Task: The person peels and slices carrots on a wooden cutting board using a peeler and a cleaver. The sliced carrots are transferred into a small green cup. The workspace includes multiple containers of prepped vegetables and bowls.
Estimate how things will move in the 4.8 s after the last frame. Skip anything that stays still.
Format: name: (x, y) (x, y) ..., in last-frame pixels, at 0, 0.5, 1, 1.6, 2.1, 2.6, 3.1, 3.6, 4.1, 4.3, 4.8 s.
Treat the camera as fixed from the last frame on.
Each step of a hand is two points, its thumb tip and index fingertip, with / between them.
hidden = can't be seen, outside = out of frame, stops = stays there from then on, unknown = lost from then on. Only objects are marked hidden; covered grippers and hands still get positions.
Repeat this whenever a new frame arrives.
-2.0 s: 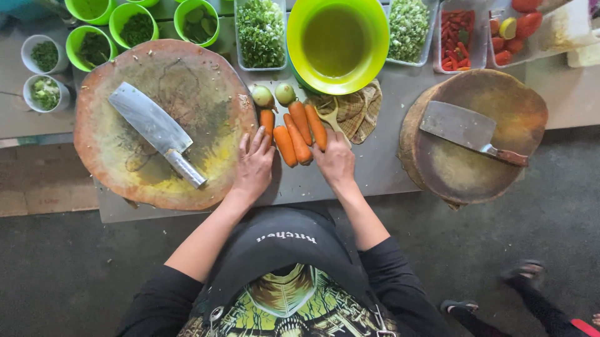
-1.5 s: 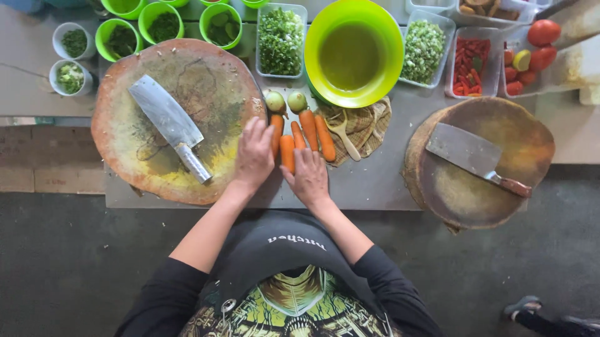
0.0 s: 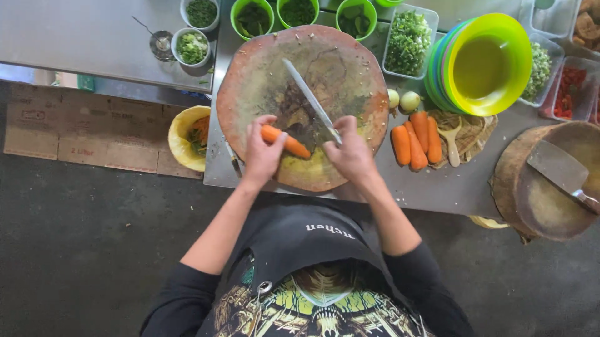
cleaver with steel handle: (312, 101) (320, 128) (309, 131) (316, 105) (316, 105) (312, 104) (312, 150) (307, 144) (301, 137) (308, 146) (300, 139)
left hand: (284, 135)/(273, 118) (304, 151)/(303, 144) (304, 150)/(304, 145) (300, 148)/(300, 143) (303, 153)/(302, 143) (300, 152)/(300, 147) (299, 151)/(300, 145) (298, 151)/(299, 144) stops
right hand: (330, 143)/(340, 125) (341, 169)/(349, 168) (328, 166)/(334, 164) (320, 149)/(321, 139) (252, 120)/(253, 110) (337, 141)/(345, 127) (336, 183)/(344, 180) (329, 177)/(338, 175) (325, 173)/(332, 173) (328, 178)/(336, 177) (322, 175)/(329, 174)

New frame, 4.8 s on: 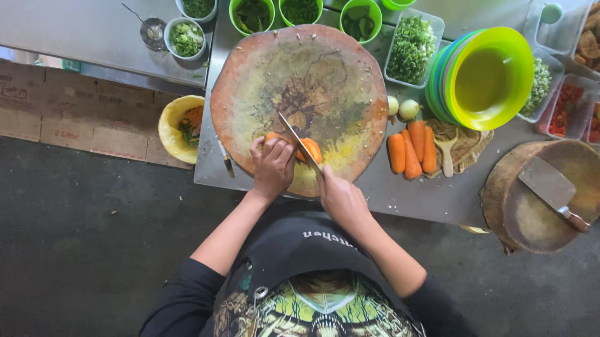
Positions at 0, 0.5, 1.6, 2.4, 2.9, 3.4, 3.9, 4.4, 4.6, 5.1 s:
cleaver with steel handle: (300, 143) (295, 138) (294, 138) (285, 129) (282, 128) (282, 134) (281, 137) (275, 123) (277, 129) (278, 135)
left hand: (293, 153)/(294, 147) (291, 153)/(292, 146) (286, 152)/(287, 143) (286, 153)/(287, 143) (283, 152)/(284, 141) (281, 153)/(282, 142) (278, 151)/(279, 139) stops
right hand: (321, 181)/(327, 180) (316, 174)/(321, 172) (314, 174)/(320, 170) (303, 160)/(310, 158) (302, 164)/(310, 162) (302, 169)/(308, 163) (301, 170)/(309, 166) (296, 161)/(303, 160) (298, 165)/(306, 163) (298, 169)/(305, 166)

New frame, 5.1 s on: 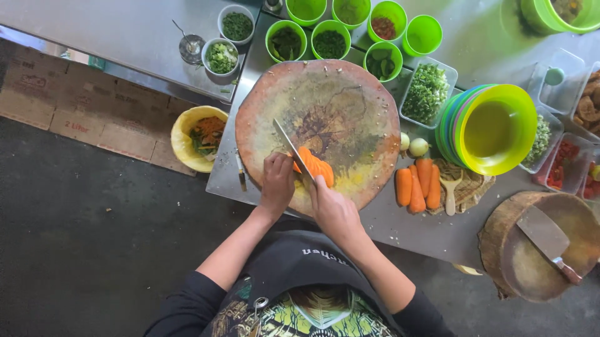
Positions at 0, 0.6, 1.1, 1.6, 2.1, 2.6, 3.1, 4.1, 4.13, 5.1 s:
cleaver with steel handle: (294, 152) (288, 145) (287, 139) (344, 118) (350, 132) (351, 138) (351, 138) (352, 182) (354, 181) (330, 180)
carrot: (313, 167) (312, 167) (313, 166) (312, 166) (318, 170) (324, 178) (321, 171) (320, 182) (323, 182) (315, 177)
left hand: (290, 169)/(292, 157) (288, 169)/(292, 159) (287, 168)/(289, 156) (286, 169)/(280, 163) (234, 140)/(221, 127) (323, 192)/(332, 169) (324, 187)/(330, 168) (323, 190)/(324, 172) (321, 188)/(322, 173) (315, 184)/(322, 177)
right hand: (309, 186)/(316, 183) (302, 180)/(308, 179) (299, 178)/(306, 176) (343, 161)/(349, 159) (346, 172)/(364, 160) (331, 188)/(335, 189) (333, 185)/(337, 170) (353, 216)/(360, 209) (351, 218)/(358, 211) (333, 217)/(340, 213)

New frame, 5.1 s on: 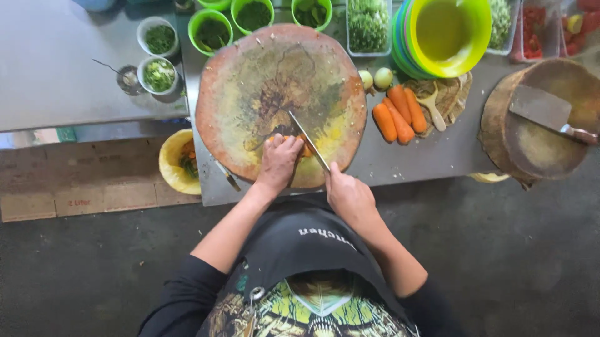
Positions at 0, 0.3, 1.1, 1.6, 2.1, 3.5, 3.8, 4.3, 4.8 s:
cleaver with steel handle: (309, 141) (311, 142) (306, 141) (303, 138) (303, 135) (298, 139) (299, 138) (298, 142) (294, 142)
carrot: (297, 146) (302, 147) (302, 145) (301, 144) (303, 138) (307, 142) (309, 139) (308, 142) (305, 144)
right hand: (327, 175)/(334, 169) (326, 175)/(333, 169) (324, 174)/(330, 171) (321, 173)/(328, 171) (320, 172)/(328, 170) (317, 171)/(324, 167) (314, 173)/(321, 172) (315, 172)/(321, 169) (312, 172)/(319, 167)

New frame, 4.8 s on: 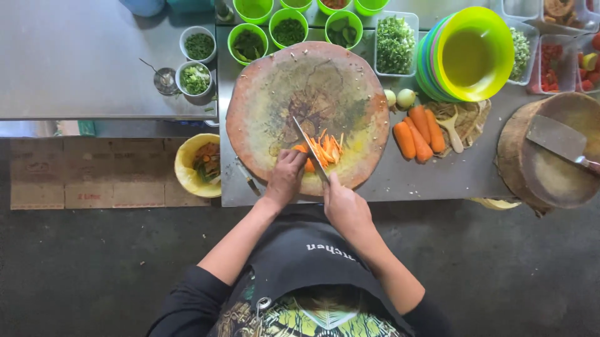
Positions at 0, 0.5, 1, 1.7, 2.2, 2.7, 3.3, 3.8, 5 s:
cleaver with steel handle: (310, 150) (306, 143) (302, 140) (299, 140) (298, 139) (296, 146) (296, 142) (300, 150) (373, 141)
carrot: (320, 153) (317, 147) (317, 145) (316, 141) (318, 139) (315, 142) (318, 140) (320, 142) (330, 151)
left hand: (303, 160)/(306, 153) (302, 159)/(304, 152) (300, 160)/(302, 152) (298, 160)/(299, 154) (296, 159)/(297, 154) (295, 162)/(297, 154) (293, 165)/(296, 156) (291, 165)/(291, 158) (324, 141)/(321, 115)
right hand: (325, 180)/(331, 176) (322, 177)/(329, 176) (319, 178)/(325, 175) (318, 174)/(324, 171) (316, 177)/(322, 172) (315, 176)/(322, 174) (316, 178)/(324, 174) (321, 180)/(330, 178) (391, 172)/(389, 173)

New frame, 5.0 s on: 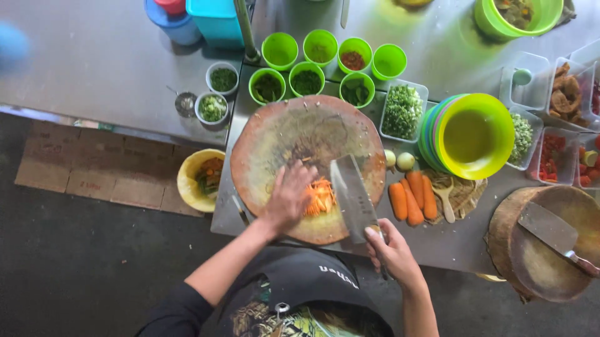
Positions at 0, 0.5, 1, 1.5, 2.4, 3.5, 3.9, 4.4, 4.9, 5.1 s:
cleaver with steel handle: (354, 198) (363, 182) (361, 191) (361, 191) (351, 168) (350, 165) (360, 202) (335, 215) (342, 182) (356, 175)
carrot: (317, 197) (310, 195) (310, 195) (310, 195) (310, 195) (310, 195) (314, 190) (302, 190) (300, 204) (300, 204)
small green plastic cup: (279, 51) (281, 41) (279, 42) (294, 141) (316, 182) (293, 156) (293, 167) stops
left hand: (308, 190)/(309, 166) (281, 56)/(284, 55) (279, 68)/(281, 69) (280, 148)/(272, 133) (308, 162)/(309, 158) (272, 135)/(262, 127) (321, 196)/(302, 175) (326, 181)/(320, 171) (294, 139)/(292, 134) (285, 145)/(284, 137)
right hand: (366, 232)/(365, 231) (362, 220)/(368, 219) (365, 226)/(373, 223) (366, 225)/(378, 220) (349, 201)/(360, 189) (358, 204)/(370, 188) (369, 224)/(369, 231) (337, 237)/(339, 239) (351, 214)/(352, 211) (363, 207)/(368, 198)

